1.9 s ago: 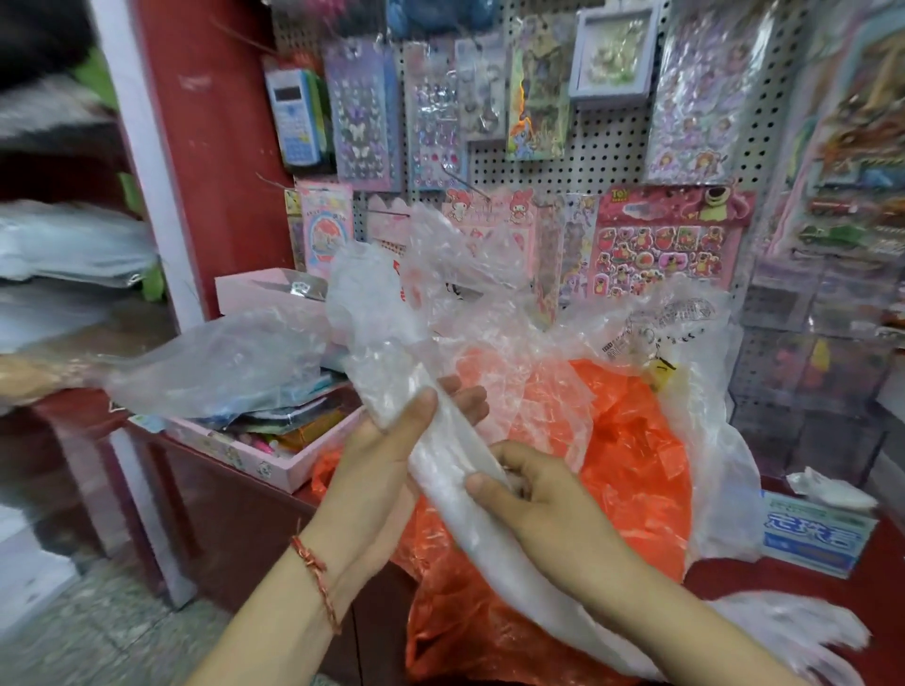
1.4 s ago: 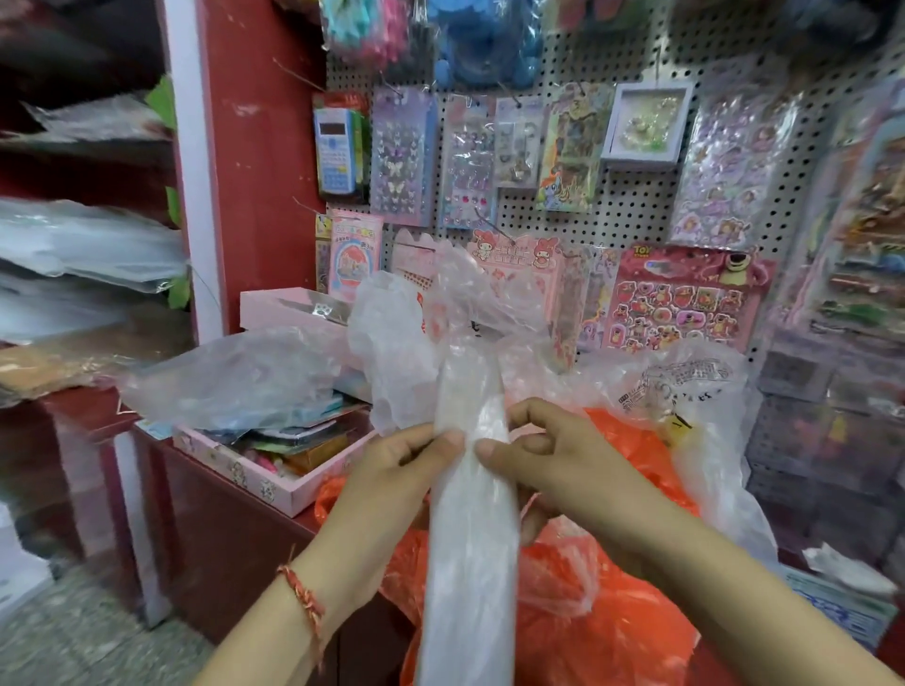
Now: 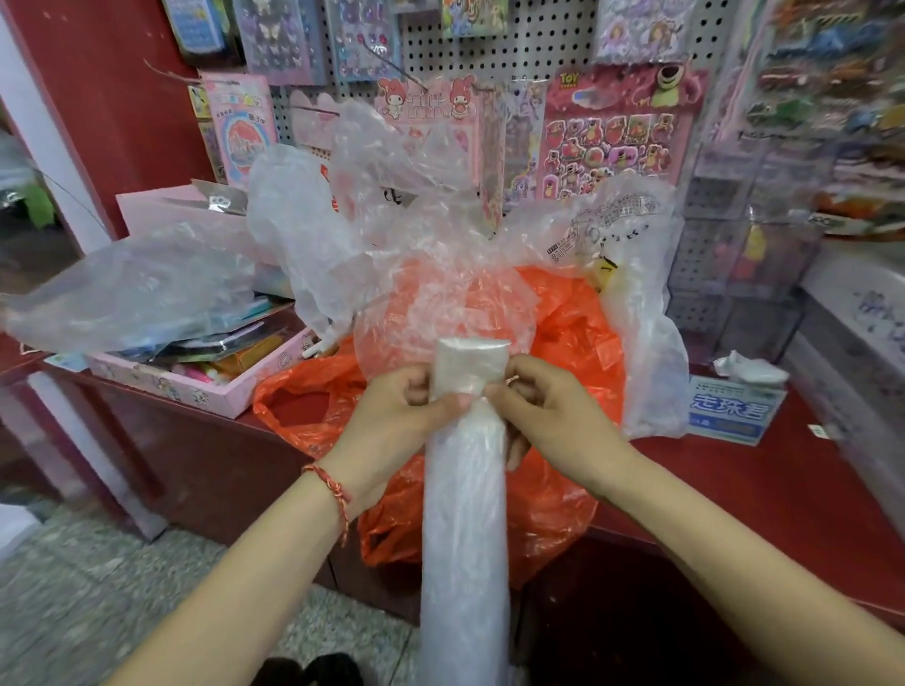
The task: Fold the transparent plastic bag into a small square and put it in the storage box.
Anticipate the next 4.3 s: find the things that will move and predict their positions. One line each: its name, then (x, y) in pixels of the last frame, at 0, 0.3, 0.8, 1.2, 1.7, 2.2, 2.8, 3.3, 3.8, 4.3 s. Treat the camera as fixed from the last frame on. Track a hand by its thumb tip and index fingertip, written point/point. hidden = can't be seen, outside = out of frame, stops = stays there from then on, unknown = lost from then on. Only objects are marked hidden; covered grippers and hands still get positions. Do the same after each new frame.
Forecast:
translucent white plastic bag: (467, 495) (481, 507) (454, 505) (455, 510) (495, 532) (473, 517) (483, 505) (478, 502) (474, 516) (485, 518)
left hand: (467, 400)/(473, 380) (458, 404)/(485, 391) (472, 418)/(483, 414) (463, 402)/(478, 409) (456, 389)/(497, 419) (467, 401)/(476, 393) (460, 386)/(481, 383) (475, 400)/(485, 385) (465, 399)/(477, 392) (515, 433)/(507, 408)
right hand: (487, 385)/(480, 391) (482, 395)/(459, 376) (514, 399)/(478, 391) (481, 408)/(479, 398) (518, 408)/(497, 393) (482, 425)/(465, 407) (483, 448)/(507, 409) (489, 468)/(484, 455) (494, 408)/(512, 388) (504, 406)/(496, 407)

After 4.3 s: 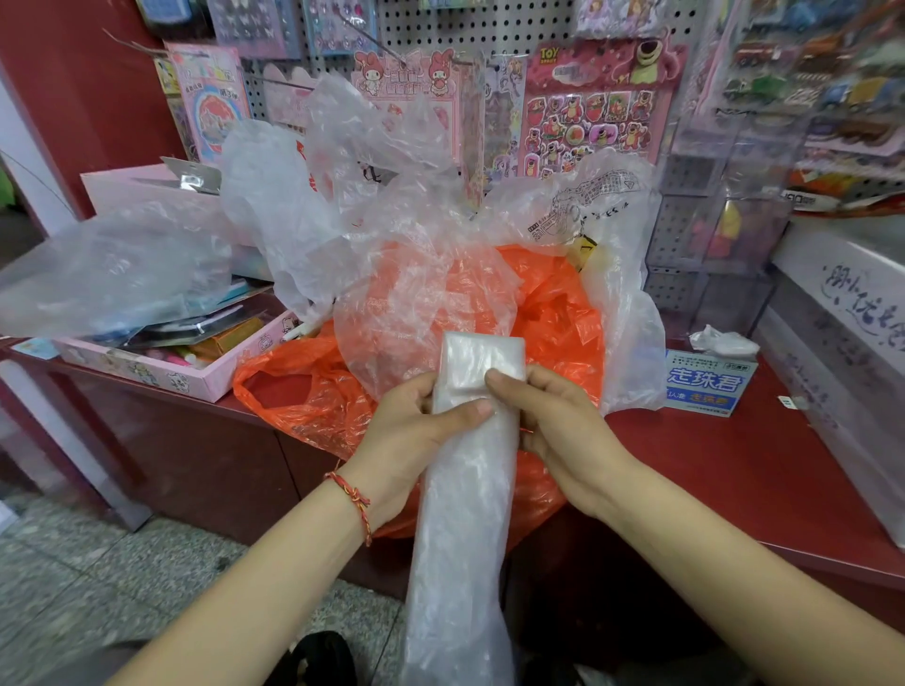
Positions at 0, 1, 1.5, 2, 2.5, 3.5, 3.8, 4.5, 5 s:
translucent white plastic bag: (467, 488) (463, 486) (461, 500) (442, 498) (447, 501) (481, 484) (461, 485) (490, 507) (443, 478)
left hand: (494, 404)/(488, 382) (484, 409)/(492, 404) (453, 396)/(495, 410) (464, 403)/(484, 401) (472, 415)/(481, 413) (463, 385)/(485, 388) (451, 374)/(479, 394) (486, 405)/(504, 407) (443, 374)/(451, 372)
right hand: (484, 379)/(477, 381) (472, 377)/(467, 380) (488, 380)/(504, 387) (518, 392)/(480, 369) (486, 397)/(501, 398) (509, 370)/(477, 350) (472, 404)/(449, 382) (468, 457)/(463, 434) (467, 564)/(474, 588)

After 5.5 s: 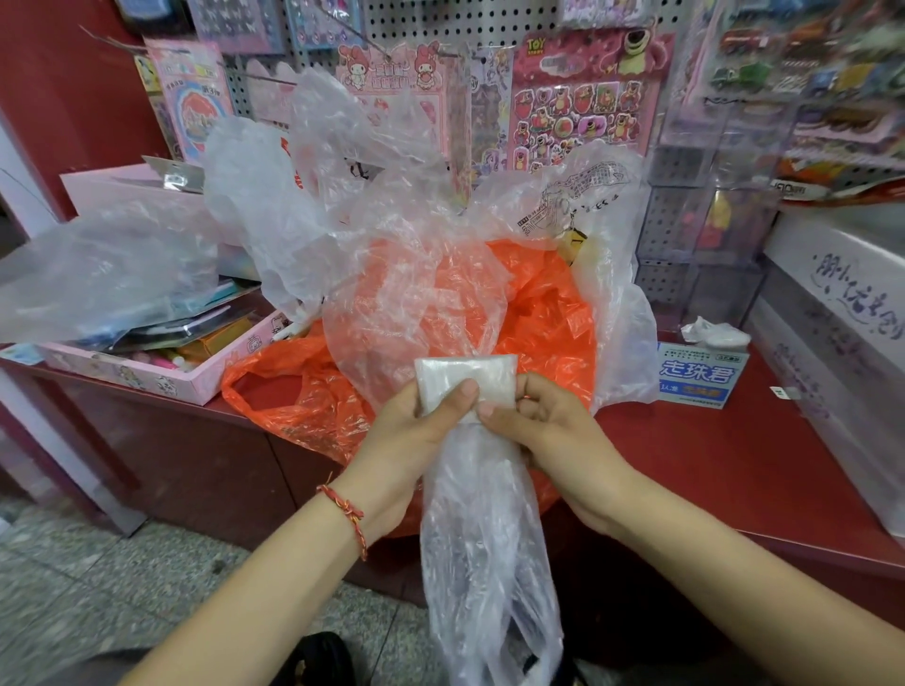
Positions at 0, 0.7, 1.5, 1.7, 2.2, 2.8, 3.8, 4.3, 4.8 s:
translucent white plastic bag: (478, 488) (491, 489) (481, 431) (486, 424) (479, 426) (497, 398) (687, 293) (644, 302) (659, 311)
left hand: (478, 384)/(483, 377) (458, 373)/(505, 413) (475, 398)/(481, 395) (488, 412)/(510, 410) (477, 443)/(527, 435) (500, 402)/(521, 386) (618, 359)/(614, 348) (622, 364)/(619, 327) (633, 332)/(637, 268)
right hand: (479, 405)/(475, 397) (515, 430)/(503, 426) (494, 406)/(483, 376) (496, 400)/(496, 385) (506, 419)/(493, 393) (521, 374)/(498, 366) (732, 311)/(704, 285) (666, 310)/(655, 311) (670, 329)/(657, 295)

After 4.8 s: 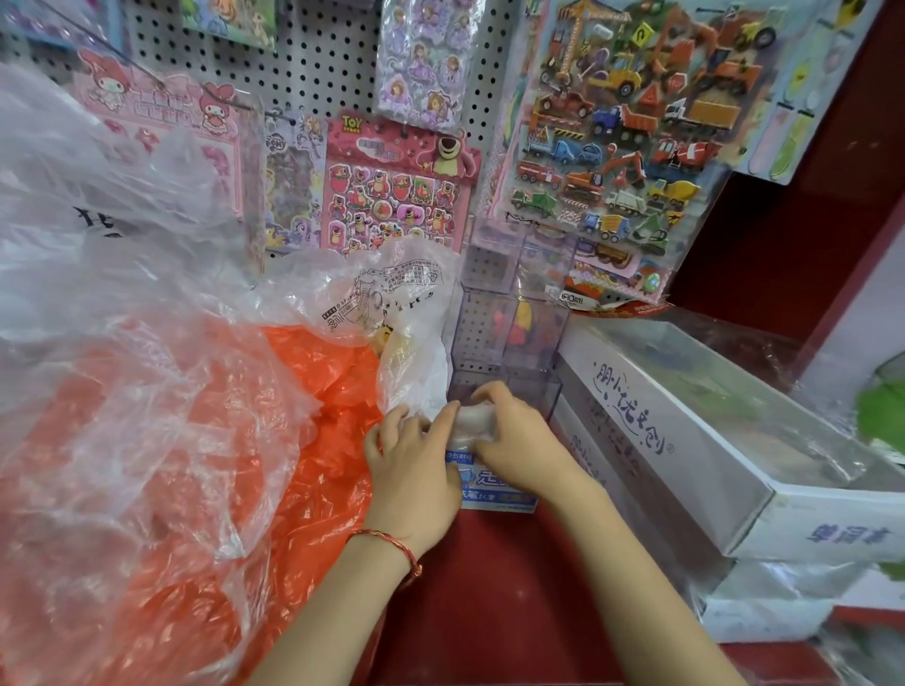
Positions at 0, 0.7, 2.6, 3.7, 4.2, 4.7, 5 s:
translucent white plastic bag: (474, 423) (469, 428) (526, 439) stops
clear plastic bag with handles: (141, 488) (141, 488) (273, 559) (357, 684) outside (329, 680) (301, 667)
left hand: (449, 444)/(452, 374) (330, 444)/(250, 361) (285, 469)/(284, 446) (241, 536)/(246, 540) (241, 523)/(296, 517) (188, 472)/(212, 488) (130, 451)/(150, 453)
right hand: (486, 436)/(472, 397) (479, 495)/(491, 492) (420, 403)/(431, 413) (457, 472)/(446, 414) (456, 442)/(465, 406) (473, 415)/(478, 424) (478, 420)/(481, 415)

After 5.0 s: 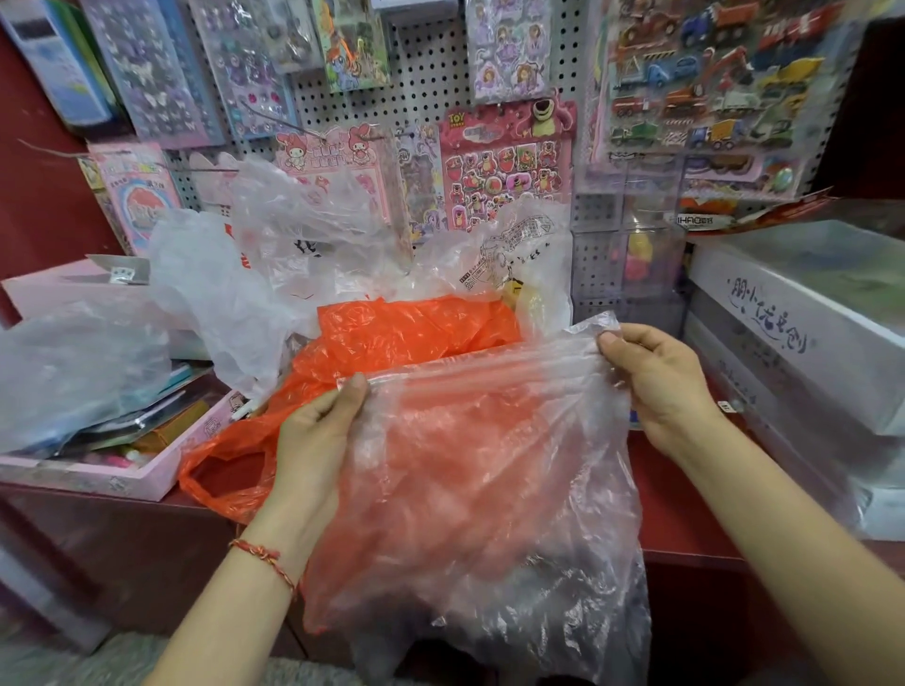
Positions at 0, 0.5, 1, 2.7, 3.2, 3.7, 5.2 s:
clear plastic bag with handles: (484, 502) (496, 499) (442, 506) (395, 522) (391, 540) (395, 495) (475, 397)
left hand: (365, 375)/(375, 377) (501, 351)/(489, 366) (354, 359)/(366, 361) (338, 365)/(331, 408) (328, 358)/(324, 395) (257, 365)/(270, 395) (378, 513)/(386, 546)
right hand: (595, 340)/(596, 334) (491, 343)/(510, 331) (520, 403)/(521, 443) (338, 404)/(359, 420) (454, 526)/(463, 528) (582, 445)/(608, 465) (448, 416)/(447, 380)

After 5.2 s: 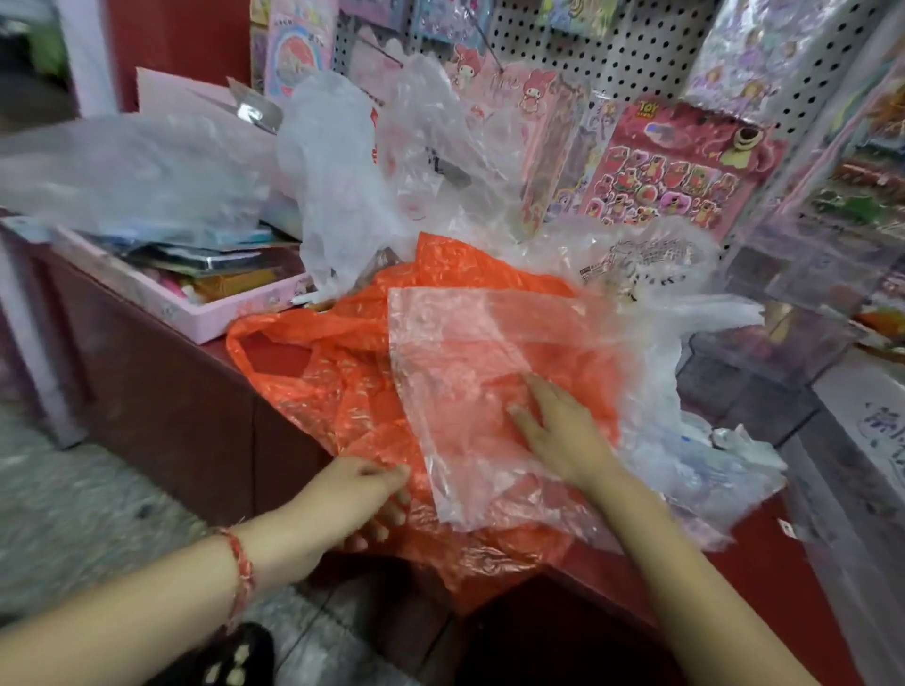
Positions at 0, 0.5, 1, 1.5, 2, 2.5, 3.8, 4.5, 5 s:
clear plastic bag with handles: (544, 396) (545, 412) (555, 419) (543, 397) (545, 385) (544, 395) (558, 404) (534, 437) (515, 425)
left hand: (408, 463)/(406, 500) (412, 440)/(413, 453) (401, 436)/(395, 442) (369, 420)/(360, 423) (374, 411)/(356, 416) (386, 403)/(392, 410) (349, 473)/(412, 361) (374, 392)/(339, 417) (380, 377)/(374, 413)
right hand: (511, 402)/(521, 366) (632, 408)/(622, 407) (643, 534)/(653, 544) (696, 485)/(718, 508) (769, 525)/(760, 510) (430, 488)/(457, 404) (643, 520)/(641, 539) (694, 479)/(716, 481) (529, 414)/(510, 370)

